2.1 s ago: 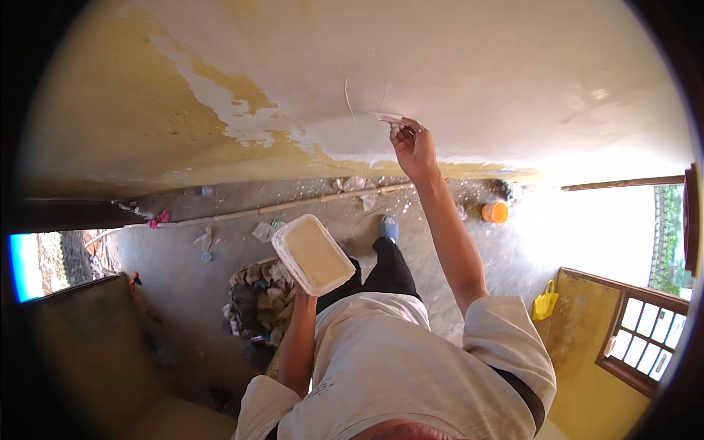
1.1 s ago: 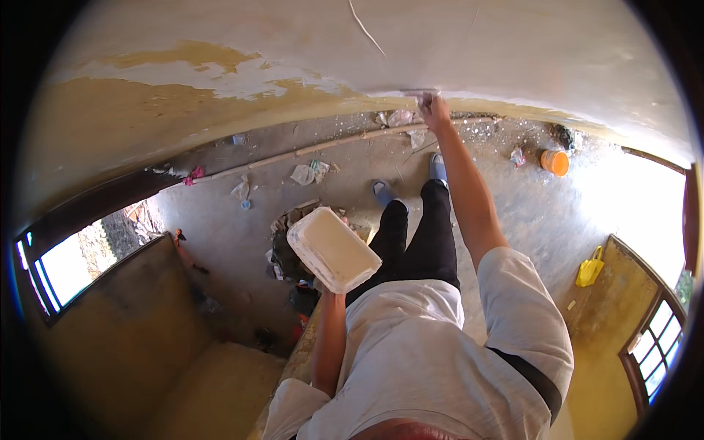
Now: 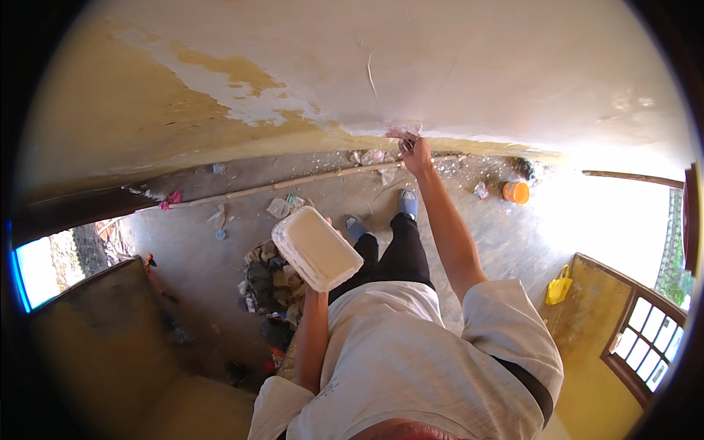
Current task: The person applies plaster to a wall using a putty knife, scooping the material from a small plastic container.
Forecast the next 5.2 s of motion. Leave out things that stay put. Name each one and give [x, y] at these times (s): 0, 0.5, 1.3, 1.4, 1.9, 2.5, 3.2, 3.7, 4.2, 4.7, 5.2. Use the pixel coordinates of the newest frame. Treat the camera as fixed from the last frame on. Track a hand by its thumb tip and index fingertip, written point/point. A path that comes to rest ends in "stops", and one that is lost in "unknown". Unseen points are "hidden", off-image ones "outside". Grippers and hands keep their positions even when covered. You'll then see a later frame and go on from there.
white plastic plaster container: [317, 249] [307, 220] [307, 256] [310, 257] [313, 255] [317, 252] [308, 231] [310, 252] [324, 264] [330, 266] [331, 250]
wide putty knife: [404, 133] [403, 93] [395, 155] [398, 151] [397, 154] [398, 132] [428, 49] [412, 156] [414, 140] [407, 141] [415, 125]
left hand: [292, 242]/[314, 216] [278, 222]/[294, 200] [286, 247]/[304, 225] [288, 247]/[305, 226] unknown
right hand: [413, 134]/[402, 129] [416, 93]/[409, 92] [400, 159]/[401, 158] [399, 149]/[402, 150] [402, 158]/[400, 152] [403, 137]/[393, 129] [457, 54]/[432, 49] [427, 163]/[423, 159] [425, 147]/[420, 145] [418, 145]/[412, 142] [428, 132]/[414, 126]

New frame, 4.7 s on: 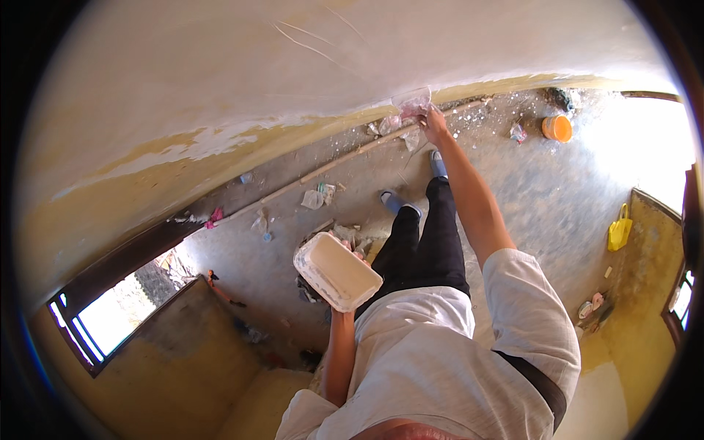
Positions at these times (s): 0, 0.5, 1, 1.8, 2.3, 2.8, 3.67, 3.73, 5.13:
white plastic plaster container: [338, 272] [332, 258] [347, 263] [370, 270] [411, 271] [411, 272] [379, 238] [379, 238] [405, 261]
wide putty knife: [412, 103] [399, 90] outside [447, 109] [451, 115] [443, 88] [570, 2] [568, 28] [463, 94]
right hand: [426, 105]/[418, 103] [418, 95]/[398, 91] outside [453, 109]/[446, 104] [461, 118]/[454, 113] [454, 93]/[445, 86] [592, 45]/[561, 17] [600, 73]/[579, 48] [471, 103]/[467, 94]

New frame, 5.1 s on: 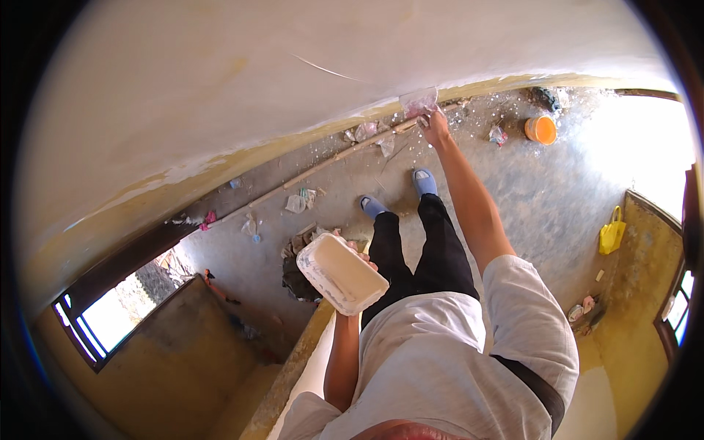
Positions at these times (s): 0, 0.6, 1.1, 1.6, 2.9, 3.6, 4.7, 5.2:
white plastic plaster container: [342, 274] [289, 253] [290, 240] [290, 277] [282, 268] [287, 254] [294, 227] [295, 263]
wide putty knife: [419, 103] [390, 74] [411, 56] [349, 144] [279, 126] [328, 144] [113, 57] [382, 137]
left hand: [318, 264]/[335, 236] [269, 255]/[277, 228] [270, 251]/[279, 226] [269, 276]/[281, 251] [266, 275]/[272, 253] [268, 263]/[278, 240] [272, 239]/[284, 218] [275, 261]/[286, 239]
right hand: [427, 111]/[423, 102] [415, 70]/[398, 68] [441, 109]/[427, 104] [350, 149]/[347, 144] [287, 124]/[283, 119] [358, 153]/[346, 157] [125, 85]/[146, 46] [396, 137]/[391, 135]

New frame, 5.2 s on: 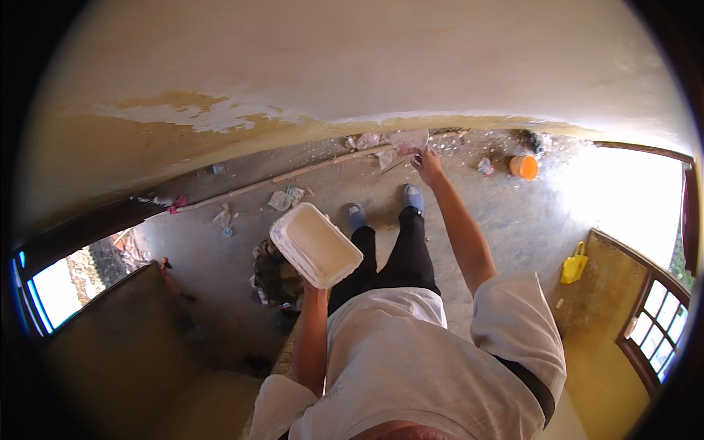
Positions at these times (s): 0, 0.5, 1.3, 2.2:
white plastic plaster container: [316, 245] [326, 251] hidden [354, 254]
wide putty knife: [409, 143] [408, 117] [526, 33] [429, 118]
right hand: [422, 145]/[417, 143] [419, 122]/[409, 117] [547, 87]/[530, 73] [437, 121]/[425, 116]

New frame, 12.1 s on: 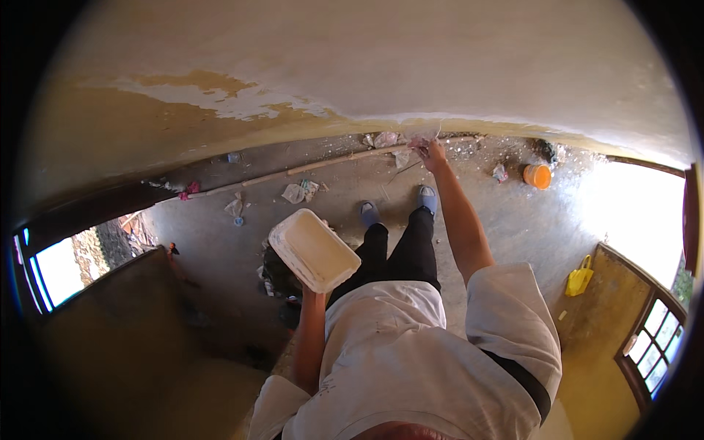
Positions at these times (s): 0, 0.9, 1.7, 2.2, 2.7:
white plastic plaster container: hidden [343, 203] [309, 262] [322, 224] [315, 229]
wide putty knife: [421, 133] [468, 28] [409, 130] [415, 61] [405, 110]
right hand: [427, 136]/[418, 135] [514, 26]/[492, 24] [413, 131]/[406, 129] [443, 64]/[430, 61] [427, 132]/[416, 119]

